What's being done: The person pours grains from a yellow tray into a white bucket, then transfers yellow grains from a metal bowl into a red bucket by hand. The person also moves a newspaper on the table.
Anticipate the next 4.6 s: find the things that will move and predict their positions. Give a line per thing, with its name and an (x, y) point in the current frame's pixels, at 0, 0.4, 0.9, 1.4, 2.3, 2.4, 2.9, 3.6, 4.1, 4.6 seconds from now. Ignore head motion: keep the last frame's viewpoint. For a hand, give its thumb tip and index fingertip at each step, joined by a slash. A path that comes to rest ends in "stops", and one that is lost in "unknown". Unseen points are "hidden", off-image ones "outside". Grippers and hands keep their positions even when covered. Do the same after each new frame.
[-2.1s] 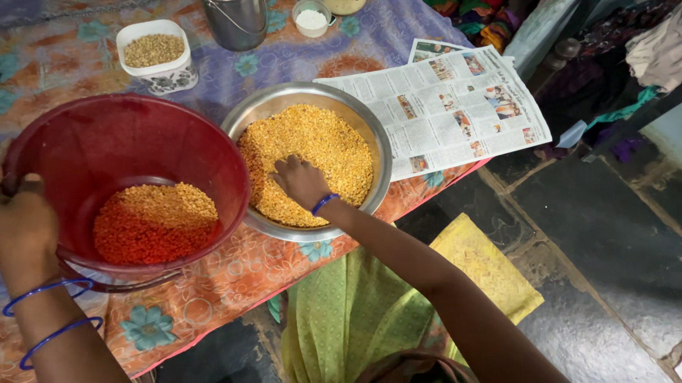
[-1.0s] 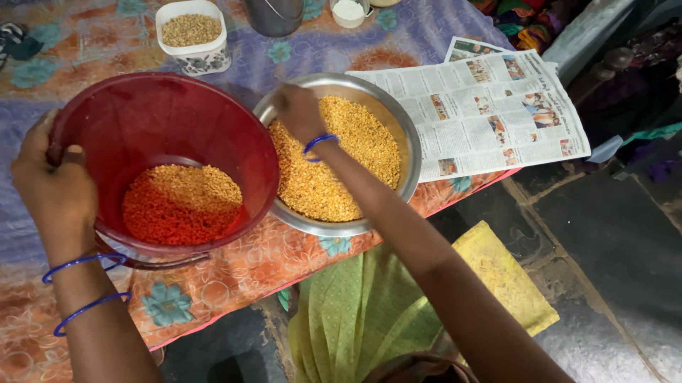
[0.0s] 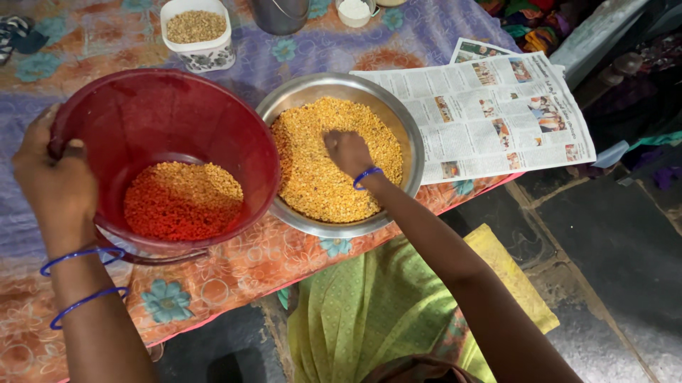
left hand: (75, 142)/(57, 104) (75, 144)/(57, 104) (78, 145)/(62, 107) (81, 146)/(65, 106) (83, 143)/(71, 114) (82, 142)/(74, 140) (82, 148)/(60, 112) (79, 144)/(58, 104) (70, 145)/(48, 106) (74, 143)/(55, 103)
right hand: (323, 134)/(330, 143) (227, 101)/(233, 109) (233, 97)/(243, 101) (358, 148)/(368, 153) (306, 107)/(304, 116) (262, 118)/(256, 105) (222, 135)/(227, 135) (303, 192)/(298, 170) (333, 115)/(338, 129) (224, 91)/(226, 92)

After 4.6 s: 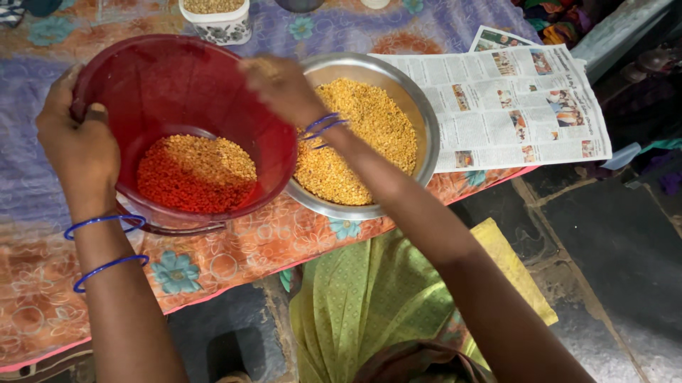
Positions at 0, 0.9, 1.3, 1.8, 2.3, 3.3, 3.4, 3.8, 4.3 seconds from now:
right hand: (244, 69)/(245, 71) (281, 160)/(283, 150) (334, 120)/(337, 116) (369, 94)/(370, 106) (214, 84)/(226, 94) (342, 169)/(338, 163) (349, 150)/(346, 142) (377, 99)/(374, 115) (250, 70)/(245, 78)

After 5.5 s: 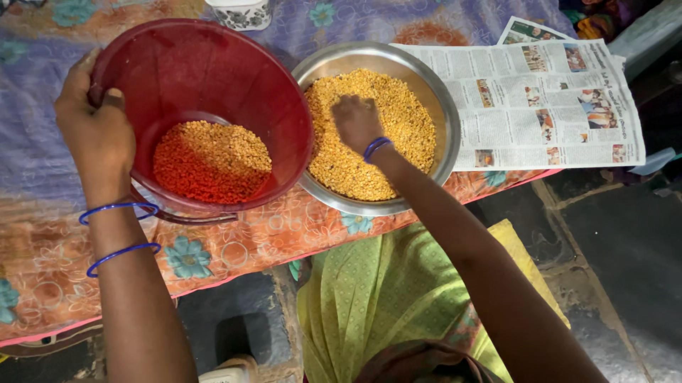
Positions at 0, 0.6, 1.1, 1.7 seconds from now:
right hand: (335, 118)/(334, 111) (395, 84)/(393, 98) (269, 58)/(271, 69) (315, 77)/(324, 98)

